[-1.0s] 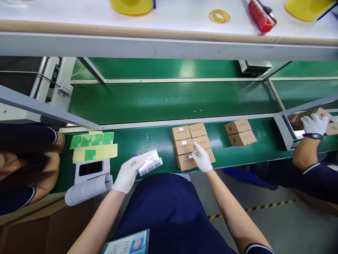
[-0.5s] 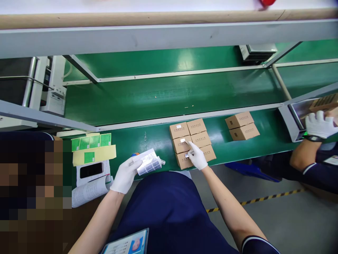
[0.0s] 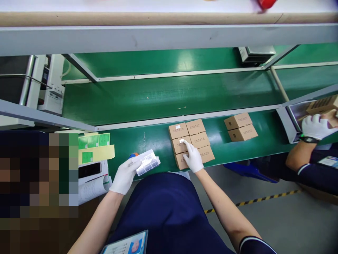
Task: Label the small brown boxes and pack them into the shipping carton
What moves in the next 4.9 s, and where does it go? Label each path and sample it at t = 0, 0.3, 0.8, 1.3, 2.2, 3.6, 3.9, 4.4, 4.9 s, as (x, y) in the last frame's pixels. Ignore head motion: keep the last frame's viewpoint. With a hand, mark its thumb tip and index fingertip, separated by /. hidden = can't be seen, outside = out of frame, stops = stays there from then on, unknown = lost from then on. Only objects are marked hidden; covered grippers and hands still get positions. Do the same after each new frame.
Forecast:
sheet of small labels: (146, 162) (150, 159) (161, 150) (160, 149) (162, 150) (167, 161) (156, 171) (150, 179) (157, 176)
left hand: (142, 161)/(143, 156) (147, 157)/(147, 155) (158, 147)/(156, 146) (156, 147)/(155, 145) (160, 148)/(158, 146) (161, 162)/(161, 154) (151, 167)/(151, 155) (147, 176)/(150, 172) (154, 169)/(156, 168)
right hand: (188, 154)/(187, 140) (205, 140)/(206, 132) (198, 120)/(194, 115) (196, 121)/(192, 116) (201, 134)/(200, 137) (176, 156)/(173, 146) (161, 167)/(159, 162) (157, 172)/(158, 173) (170, 167)/(166, 163)

